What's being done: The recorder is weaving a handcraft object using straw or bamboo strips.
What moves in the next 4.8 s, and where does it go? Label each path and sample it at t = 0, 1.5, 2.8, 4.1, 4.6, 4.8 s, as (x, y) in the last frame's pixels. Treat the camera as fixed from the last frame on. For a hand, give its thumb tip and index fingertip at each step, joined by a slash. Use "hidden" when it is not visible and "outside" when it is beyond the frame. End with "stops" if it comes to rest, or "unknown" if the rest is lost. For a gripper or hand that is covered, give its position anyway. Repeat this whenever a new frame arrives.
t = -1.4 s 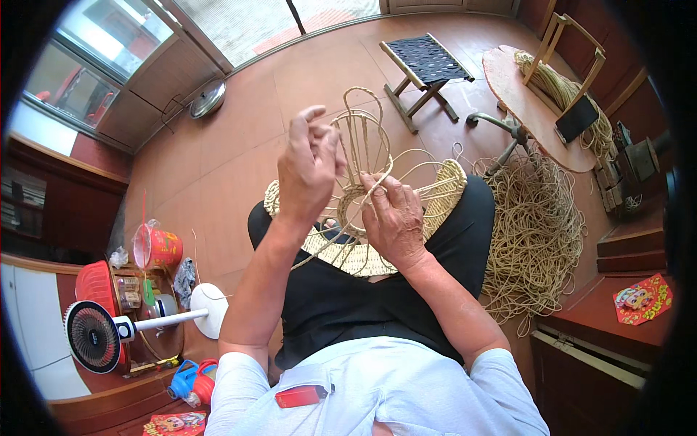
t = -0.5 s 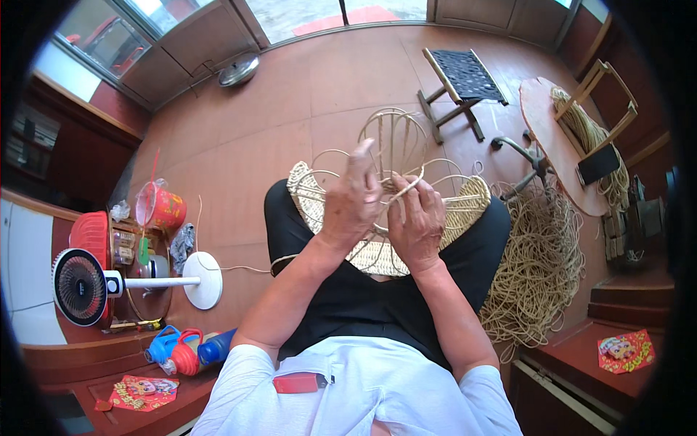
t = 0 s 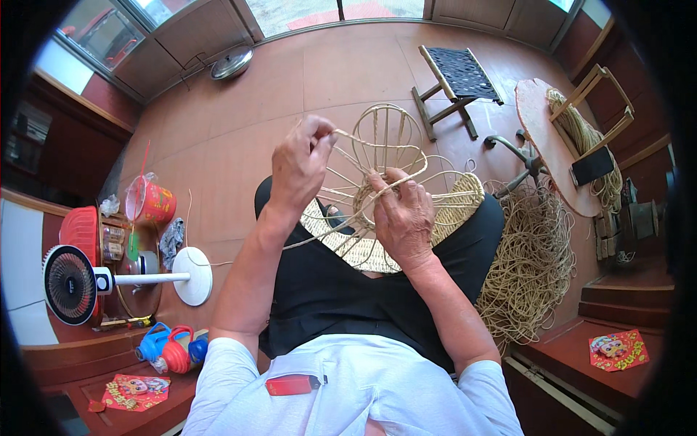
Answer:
long straw weaving cord: (412, 153) (244, 187) (283, 196) (259, 222) (343, 122) (330, 172)
left hand: (330, 132)/(327, 130) (149, 202)/(143, 196) (217, 169)/(219, 159) (329, 178)/(329, 159) (349, 157)/(338, 133) (313, 196)/(313, 174)
right hand: (384, 199)/(373, 174) (354, 188)/(353, 182) (355, 188)/(357, 184) (367, 178)/(369, 173) (364, 182)/(367, 175) (358, 178)/(368, 175)

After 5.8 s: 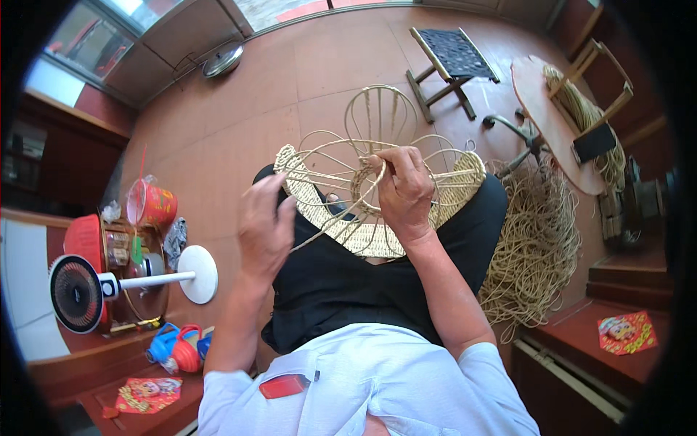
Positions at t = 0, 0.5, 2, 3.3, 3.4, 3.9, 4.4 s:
long straw weaving cord: (332, 223) (243, 160) (312, 180) (305, 191) (300, 195) (418, 155) (462, 112)
left hand: (282, 198)/(275, 178) (196, 199)/(193, 187) (377, 166)/(374, 153) (387, 167)/(377, 151) (387, 164)/(378, 150) (377, 170)/(376, 152) (379, 164)/(384, 148)
right hand: (375, 159)/(380, 158) (378, 158)/(382, 156) (380, 131)/(367, 109) (377, 150)/(362, 102) (384, 153)/(380, 114) (465, 163)/(456, 141) (523, 78)/(536, 61)

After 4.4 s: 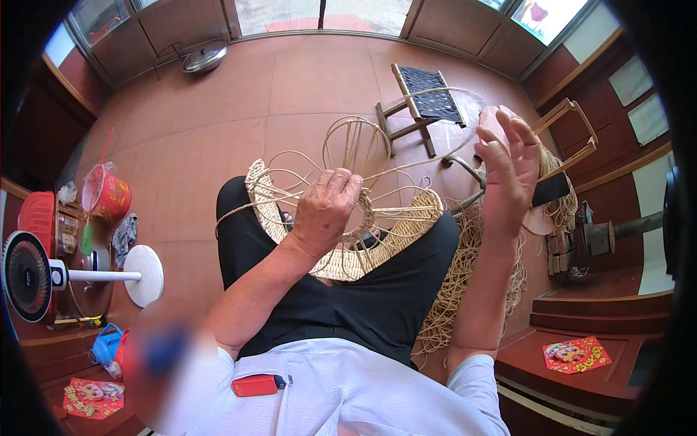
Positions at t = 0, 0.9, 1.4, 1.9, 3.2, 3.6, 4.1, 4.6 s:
long straw weaving cord: (436, 157) (372, 89) (403, 179) (473, 235) (397, 176) (377, 166) (304, 198) (238, 241)
left hand: (347, 192)/(355, 178) (358, 189)/(355, 186) (367, 204)/(378, 188) (374, 203)/(384, 187) (370, 184)/(381, 170) (366, 168)/(365, 162) (232, 189)/(232, 174) (102, 279)/(108, 281)
right hand: (499, 137)/(513, 123) (365, 171)/(379, 124) (434, 206)/(439, 175) (555, 291)/(556, 289) (495, 308)/(491, 307) (454, 229)/(459, 211) (356, 194)/(365, 189) (371, 191)/(377, 188)

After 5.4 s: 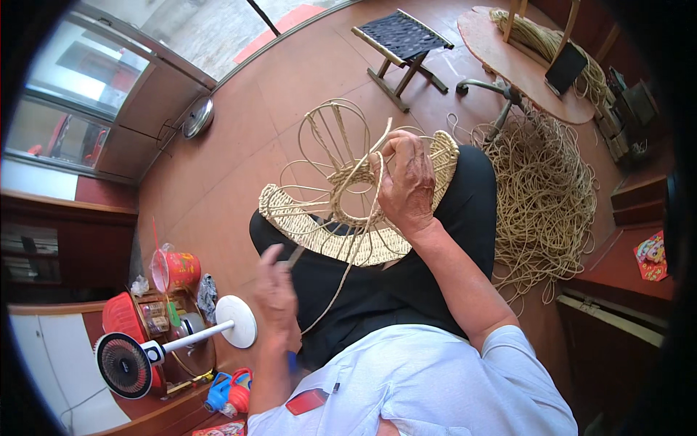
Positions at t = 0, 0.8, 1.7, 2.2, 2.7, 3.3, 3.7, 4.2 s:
long straw weaving cord: (354, 256) (375, 241) (335, 212) (339, 208) (327, 132) (366, 157) (372, 132) (360, 159)
left hand: (281, 265)/(275, 248) (351, 167)/(350, 152) (286, 189)/(283, 181) (263, 141)/(261, 130) (234, 137)/(234, 126) (315, 131)/(294, 108) (349, 158)/(319, 107) (311, 179)/(296, 150)
right hand: (375, 158)/(387, 150) (367, 167)/(372, 158) (369, 182)/(360, 170) (368, 187)/(351, 161) (368, 186)/(353, 156) (366, 193)/(354, 157) (368, 192)/(363, 168) (362, 190)/(345, 168)

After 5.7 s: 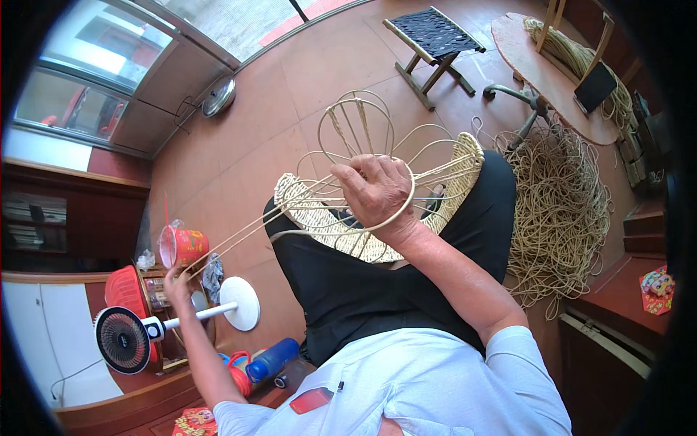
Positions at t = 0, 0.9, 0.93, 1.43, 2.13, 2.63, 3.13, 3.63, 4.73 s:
long straw weaving cord: (261, 221) (335, 169) (335, 168) (279, 224) (249, 228) (322, 133) (282, 223) (279, 270) (336, 230)
left hand: (183, 273)/(177, 268) (331, 178)/(327, 177) (326, 177)/(323, 176) (164, 267)/(169, 271) (318, 202)/(318, 185) (328, 154)/(312, 135) (224, 255)/(230, 247) (201, 339)/(207, 340) (361, 236)/(359, 216)
right hand: (348, 182)/(339, 175) (350, 175)/(348, 172) (349, 176)/(347, 173) (345, 176)/(343, 173) (351, 165)/(355, 163) (350, 175)/(351, 166) (342, 173)/(350, 167) (356, 164)/(360, 163) (373, 146)/(375, 142)

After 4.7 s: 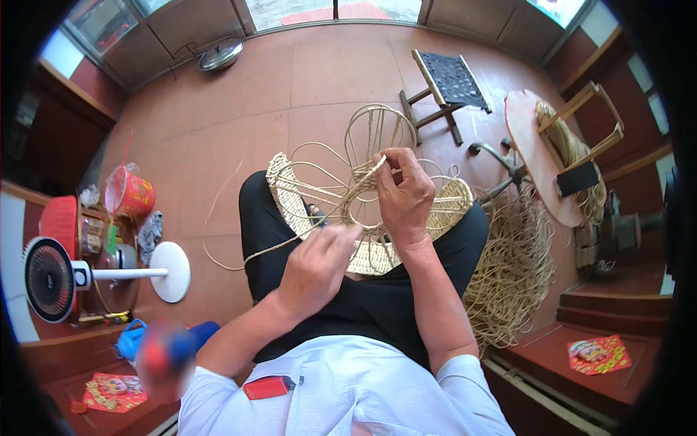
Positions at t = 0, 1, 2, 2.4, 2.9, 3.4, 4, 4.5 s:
long straw weaving cord: (316, 227) (308, 196) (301, 199) (301, 202) (421, 171) (425, 50) (354, 127) (371, 142)
left hand: (341, 240)/(347, 220) (378, 183)/(375, 169) (370, 197)/(370, 180) (370, 198)/(367, 176) (363, 189)/(373, 173) (377, 174)/(380, 166) (380, 179)/(380, 173) (379, 180)/(379, 174)
right hand: (379, 161)/(382, 158) (386, 159)/(385, 146) (377, 175)/(386, 168) (380, 177)/(383, 177) (470, 180)/(471, 192) (493, 137)/(497, 109) (391, 155)/(397, 121) (410, 163)/(422, 136)

